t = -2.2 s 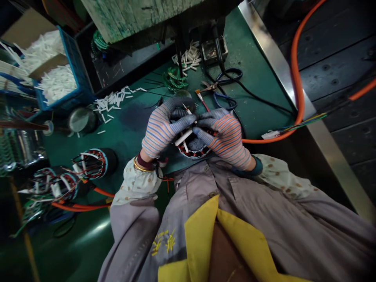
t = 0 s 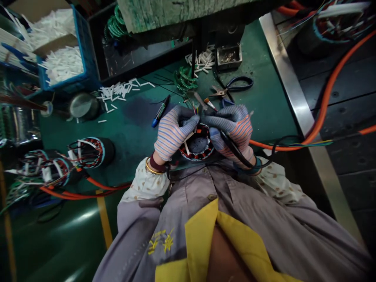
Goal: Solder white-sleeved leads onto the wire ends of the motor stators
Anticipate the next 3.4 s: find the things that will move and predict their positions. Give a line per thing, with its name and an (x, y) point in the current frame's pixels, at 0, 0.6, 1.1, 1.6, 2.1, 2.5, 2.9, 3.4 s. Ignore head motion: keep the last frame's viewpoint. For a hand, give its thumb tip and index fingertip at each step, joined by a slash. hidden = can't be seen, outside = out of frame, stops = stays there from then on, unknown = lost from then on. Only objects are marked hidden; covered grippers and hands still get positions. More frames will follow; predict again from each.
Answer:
black soldering iron: (219, 127) (216, 119) (217, 118) (224, 136) (222, 137) (211, 121) (222, 131) (222, 132)
left hand: (202, 114)/(194, 118) (202, 112)/(194, 116) (202, 111)/(194, 118) (192, 115)/(189, 115) (191, 113)/(189, 115) (192, 112)/(189, 114) (193, 108)/(187, 112) (193, 111)/(186, 113)
right hand: (206, 128)/(200, 117) (202, 120)/(202, 108) (203, 117)/(197, 107) (218, 148)/(212, 139) (214, 147)/(206, 139) (196, 119)/(194, 106) (211, 134)/(206, 128) (214, 144)/(206, 138)

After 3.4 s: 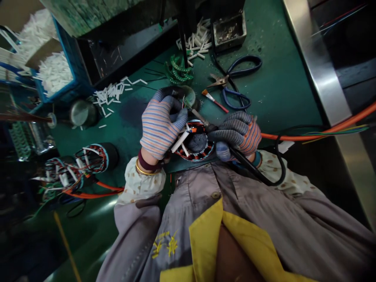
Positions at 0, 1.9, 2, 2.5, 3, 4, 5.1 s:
black soldering iron: (220, 135) (218, 121) (218, 129) (216, 129) (218, 128) (204, 107) (215, 124)
left hand: (188, 110)/(181, 113) (181, 104)/(180, 106) (181, 106)/(179, 106) (181, 106)/(179, 106) (182, 105)/(179, 109) (186, 103)/(181, 107) (182, 103)/(178, 106)
right hand: (212, 147)/(205, 138) (206, 127)/(201, 116) (214, 143)/(206, 132) (214, 142)/(205, 133) (215, 140)/(205, 133) (191, 104)/(188, 95) (214, 134)/(204, 130)

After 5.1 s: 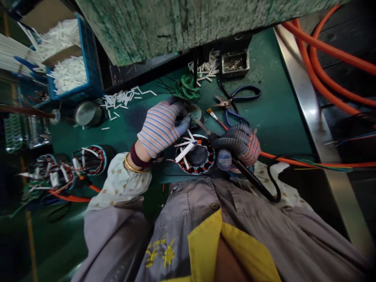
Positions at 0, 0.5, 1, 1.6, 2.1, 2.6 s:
black soldering iron: (220, 143) (220, 139) (219, 141) (226, 139) (278, 59) (240, 64)
blue-handled scissors: (236, 103) (236, 103) (236, 103) (236, 103) (236, 103) (238, 124)
left hand: (189, 118)/(184, 120) (190, 117)/(186, 119) (189, 118)/(180, 118) (184, 117)/(182, 115) (183, 116)/(183, 116) (182, 113)/(186, 106)
right hand: (218, 152)/(208, 146) (218, 150)/(210, 145) (218, 148)/(210, 144) (227, 147)/(217, 143) (256, 52)/(251, 38) (231, 129)/(228, 117)

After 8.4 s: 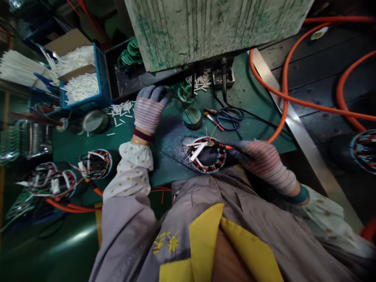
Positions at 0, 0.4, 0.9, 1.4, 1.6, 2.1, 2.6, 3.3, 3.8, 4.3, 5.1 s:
motor stator with orange cable: (207, 155) (206, 153) (208, 156) (208, 154) (210, 152) (211, 153) (210, 155) (198, 156) stops
black soldering iron: (224, 77) (224, 77) (224, 77) (224, 77) (224, 77) (224, 77) (224, 77) (224, 77) (224, 77) (243, 96) (224, 133)
short white sleeve: hidden hidden hidden hidden (191, 116) (195, 117) (210, 132) (197, 133) stops
left hand: (171, 101)/(177, 97) (192, 121)/(201, 118) (205, 130)/(199, 134) (181, 110)/(189, 111) (190, 115)/(188, 112) (195, 115)/(190, 113) (212, 131)/(204, 130) (190, 116)/(187, 111) (193, 118)/(193, 117) (203, 121)/(195, 126) (197, 119)/(190, 120)
right hand: (233, 150)/(231, 151) (235, 152)/(236, 151) (224, 144)/(218, 139) (202, 124)/(206, 132) (199, 122)/(210, 132) (201, 121)/(198, 128) unknown

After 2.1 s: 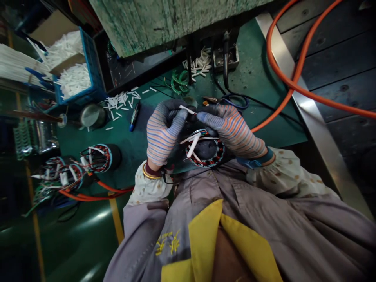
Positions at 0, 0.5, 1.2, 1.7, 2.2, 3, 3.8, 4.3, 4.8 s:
motor stator with orange cable: (206, 148) (207, 150) (195, 150) (195, 149) (193, 150) (196, 149) stops
black soldering iron: (226, 53) (226, 53) (226, 53) (226, 53) (246, 81) (221, 125) (221, 138) (205, 118) (209, 114)
blue-handled scissors: (231, 101) (231, 101) (225, 106) (221, 109) (232, 100) stops
short white sleeve: (187, 110) (206, 125) (192, 127) stops
left hand: (188, 107)/(184, 104) (209, 123)/(201, 123) (184, 107)/(183, 102) (187, 110)/(189, 108) (198, 113)/(190, 119) (193, 111)/(185, 112) (191, 115)/(184, 118) (194, 113)/(184, 117) (193, 110)/(187, 113)

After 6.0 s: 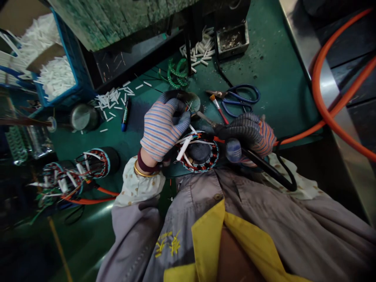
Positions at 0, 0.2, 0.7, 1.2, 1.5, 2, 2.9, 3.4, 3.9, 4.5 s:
black soldering iron: (229, 136) (229, 136) (227, 137) (229, 136) (229, 135) (207, 108) (224, 137) (225, 136) (205, 113) (225, 132)
left hand: (193, 114)/(184, 115) (191, 113)/(183, 114) (187, 114)/(182, 112) (189, 113)/(184, 113) (190, 112)/(184, 114) (193, 110)/(188, 112) (192, 109)/(185, 111) (192, 110)/(183, 112) (191, 109)/(184, 112) (187, 110)/(181, 110)
right hand: (225, 140)/(213, 136) (226, 144)/(213, 135) (222, 145)/(211, 136) (224, 142)/(211, 134) (225, 142)/(212, 134) (195, 113)/(193, 101) (214, 141)/(210, 137) (217, 144)/(209, 135) (196, 116)/(189, 105) (216, 139)/(212, 132)

